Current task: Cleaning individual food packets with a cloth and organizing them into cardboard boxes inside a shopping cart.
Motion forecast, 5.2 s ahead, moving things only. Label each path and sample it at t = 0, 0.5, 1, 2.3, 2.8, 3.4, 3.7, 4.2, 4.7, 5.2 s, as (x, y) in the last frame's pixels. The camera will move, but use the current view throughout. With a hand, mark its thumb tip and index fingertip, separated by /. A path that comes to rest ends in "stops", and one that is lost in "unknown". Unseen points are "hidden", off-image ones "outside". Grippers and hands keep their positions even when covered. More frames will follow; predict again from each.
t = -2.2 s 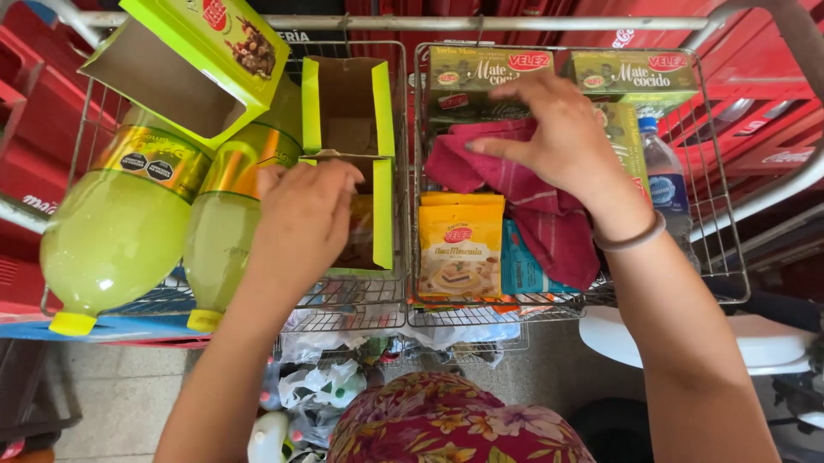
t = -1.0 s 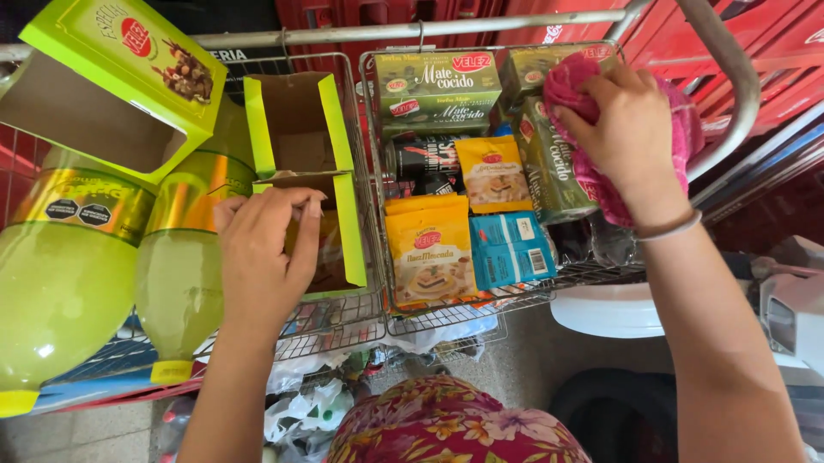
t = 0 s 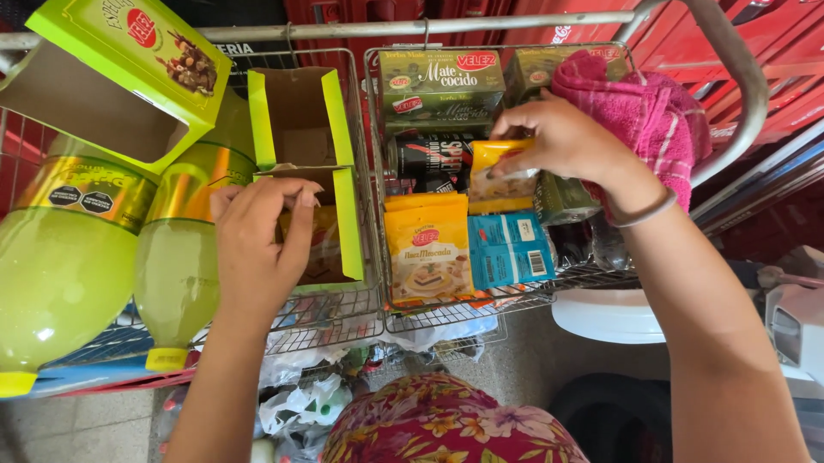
pink striped cloth: (640, 122) (640, 122) (640, 122) (622, 128) (522, 146) (534, 167) (482, 187) (530, 187) (486, 133) (488, 166)
yellow dried garlic packet: (502, 176) (510, 132) (461, 96) (392, 63) (391, 53) (382, 73) (377, 61) (384, 74) (425, 99) (414, 95)
left hand: (308, 192)/(319, 192) (489, 164)/(474, 108) (442, 93)/(450, 89) (347, 65)/(367, 45) (354, 72)/(363, 45) (347, 73)/(363, 54) (335, 75)/(361, 58) (341, 73)/(361, 53) (397, 87)/(425, 97) (379, 87)/(401, 71)
right hand: (498, 178)/(495, 146) (509, 131)/(516, 107) (539, 131)/(576, 49) (524, 114)/(530, 86) (424, 180)/(396, 166) (494, 154)/(484, 121) (424, 167)/(403, 156) (536, 89)/(501, 77) (521, 57)/(532, 17) (482, 62)/(468, 72)

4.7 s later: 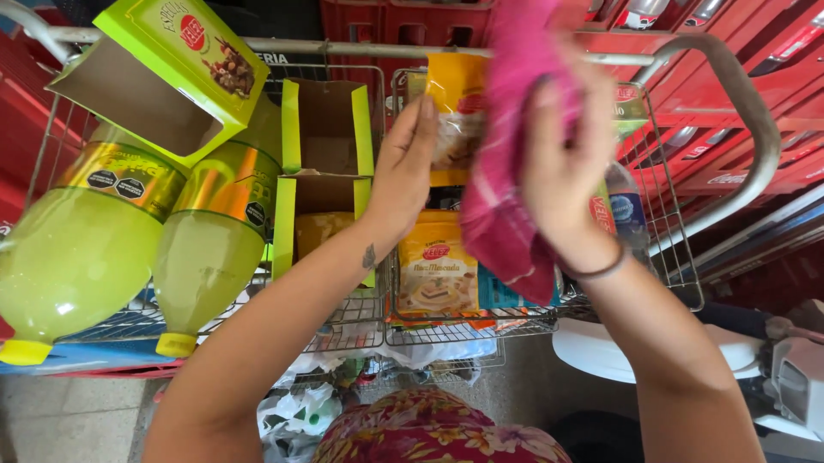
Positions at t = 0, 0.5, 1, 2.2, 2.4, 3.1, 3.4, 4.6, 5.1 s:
pink striped cloth: (512, 154) (509, 187) (515, 251) (490, 198) (499, 199) (580, 192) (559, 200) (621, 181) (621, 181)
yellow dried garlic packet: (457, 118) (446, 115) (455, 124) (437, 98) (434, 122) (409, 99) (413, 92) (497, 143) (530, 130)
left hand: (432, 106)/(455, 117) (414, 105)/(435, 92) (416, 100)/(424, 101) (440, 124)/(460, 115) (413, 108)/(434, 107) (376, 94)/(401, 80) (395, 96)/(418, 80) (481, 170)/(460, 153) (477, 159)/(485, 169)
right hand: (551, 88)/(564, 54) (512, 90)/(497, 98) (447, 180)/(446, 146) (448, 156)/(448, 118) (469, 125)/(480, 86) (621, 101)/(620, 87) (549, 86)/(586, 73) (501, 126)/(512, 118) (552, 106)/(550, 94)

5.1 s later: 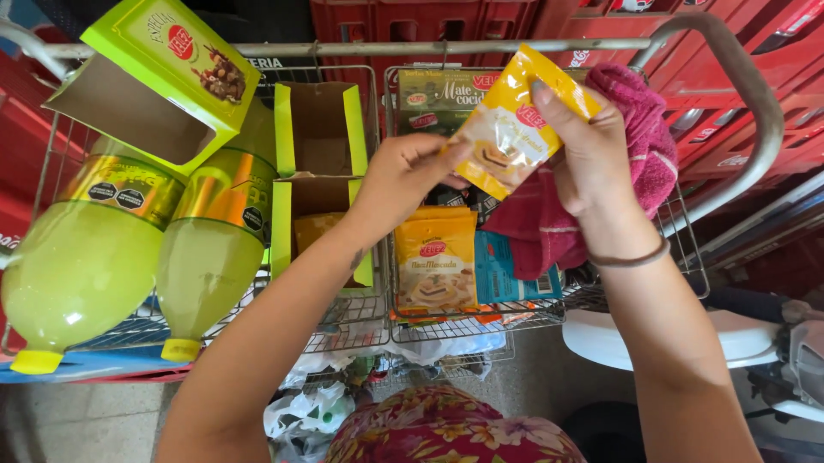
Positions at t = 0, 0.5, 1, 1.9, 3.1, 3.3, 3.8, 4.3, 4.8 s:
yellow dried garlic packet: (518, 123) (525, 146) (482, 92) (481, 127) (331, 237) (335, 243) (332, 244) (315, 230) (315, 230)
left hand: (466, 155)/(475, 164) (468, 153)/(482, 164) (421, 109)/(438, 110) (463, 142)/(442, 167) (315, 237)/(306, 244) (305, 253)/(307, 249) (297, 269)/(315, 268) (353, 146)/(336, 174) (456, 156)/(438, 161)
right hand: (538, 98)/(537, 86) (563, 89)/(561, 81) (534, 104)/(525, 92) (533, 105)/(521, 105) (545, 105)/(535, 88) (538, 109)/(532, 91) (536, 110)/(528, 94) (515, 128)/(513, 124) (491, 266)/(491, 220)

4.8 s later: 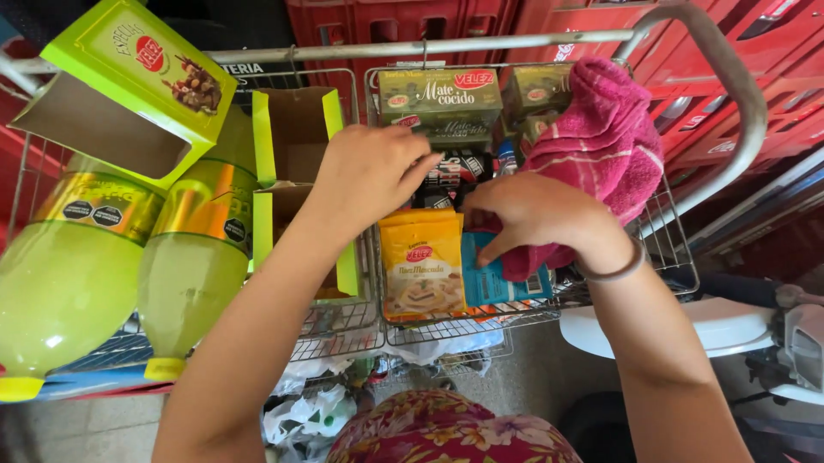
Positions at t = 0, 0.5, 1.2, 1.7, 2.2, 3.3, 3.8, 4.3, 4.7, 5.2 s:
pink striped cloth: (596, 152) (596, 152) (596, 152) (596, 152) (564, 171) (435, 220) (529, 146) (399, 215) (482, 189) (509, 185)
blue baking soda packet: (500, 270) (499, 259) (476, 122) (442, 158) (400, 122) (388, 117) (407, 124) (426, 94) (403, 119) (399, 138)
left hand: (430, 162)/(414, 168) (426, 169)/(424, 153) (471, 181)/(457, 123) (419, 137)/(449, 130) (352, 103)/(388, 94) (356, 107)/(408, 80) (351, 108)/(390, 75) (374, 115)/(400, 87) (341, 96)/(383, 51) (352, 96)/(387, 91)
right hand: (472, 272)/(472, 224) (494, 235)/(497, 224) (506, 100)/(507, 120) (435, 130)/(434, 118) (544, 230)/(535, 192) (419, 155)/(413, 89) (619, 58)/(592, 100) (377, 175)/(362, 119) (502, 105)/(492, 109) (542, 79)/(538, 63)

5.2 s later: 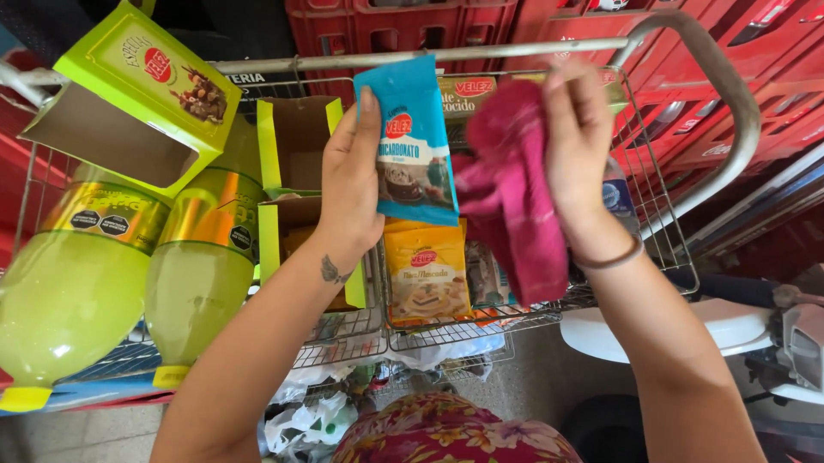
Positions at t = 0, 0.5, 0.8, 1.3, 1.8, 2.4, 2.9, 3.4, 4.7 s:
pink striped cloth: (519, 186) (489, 214) (502, 202) (526, 158) (460, 200) (547, 156) (604, 152) (640, 167) (640, 167)
blue baking soda packet: (412, 141) (446, 101) (424, 117) (404, 117) (441, 90) (407, 130) (414, 144) (439, 229) (307, 145)
left hand: (368, 101)/(399, 96) (418, 125)/(394, 84) (426, 140)/(440, 114) (379, 113)/(394, 97) (399, 121)/(423, 112) (357, 103)/(386, 93) (372, 103)/(391, 106) (460, 174)/(474, 183) (294, 150)/(278, 117)
right hand: (549, 84)/(545, 68) (459, 156)/(475, 141) (437, 187)/(437, 170) (590, 72)/(586, 61) (403, 176)/(391, 119) (579, 57)/(581, 47) (553, 93)/(580, 71) (448, 218)/(464, 198) (492, 152)/(500, 133)

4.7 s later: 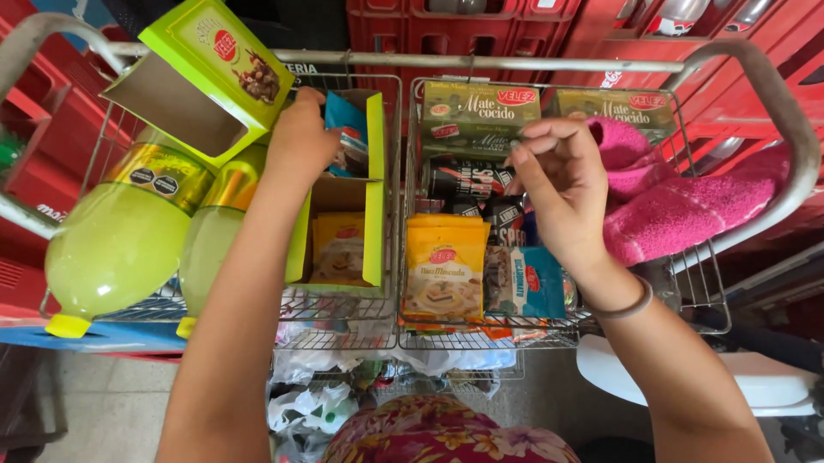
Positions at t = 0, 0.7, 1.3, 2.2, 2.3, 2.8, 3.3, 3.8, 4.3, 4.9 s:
pink striped cloth: (669, 193) (669, 193) (669, 193) (669, 193) (669, 193) (669, 193) (669, 193) (669, 193) (639, 187) (609, 123)
blue baking soda packet: (345, 132) hidden hidden (338, 156) stops
blue baking soda packet: (524, 282) (524, 282) (527, 279) (545, 182) (539, 148) (471, 105) (451, 136) (435, 140) (415, 133) (421, 147)
left hand: (333, 137)/(323, 104) (343, 149)/(349, 129) (442, 123)/(441, 113) (441, 160)/(438, 144) (441, 162)/(438, 145) (463, 182)/(466, 155) (409, 128)/(437, 131) (404, 125)/(421, 134) (383, 112)/(401, 119) (383, 125)/(399, 126)
right hand: (520, 154)/(530, 136) (522, 152)/(528, 138) (506, 268)/(511, 243) (525, 172)/(552, 164) (544, 141)/(557, 142) (498, 150)/(497, 138) (482, 170)/(483, 151) (518, 158)/(520, 123) (634, 207)/(627, 190) (812, 31)/(807, 7)

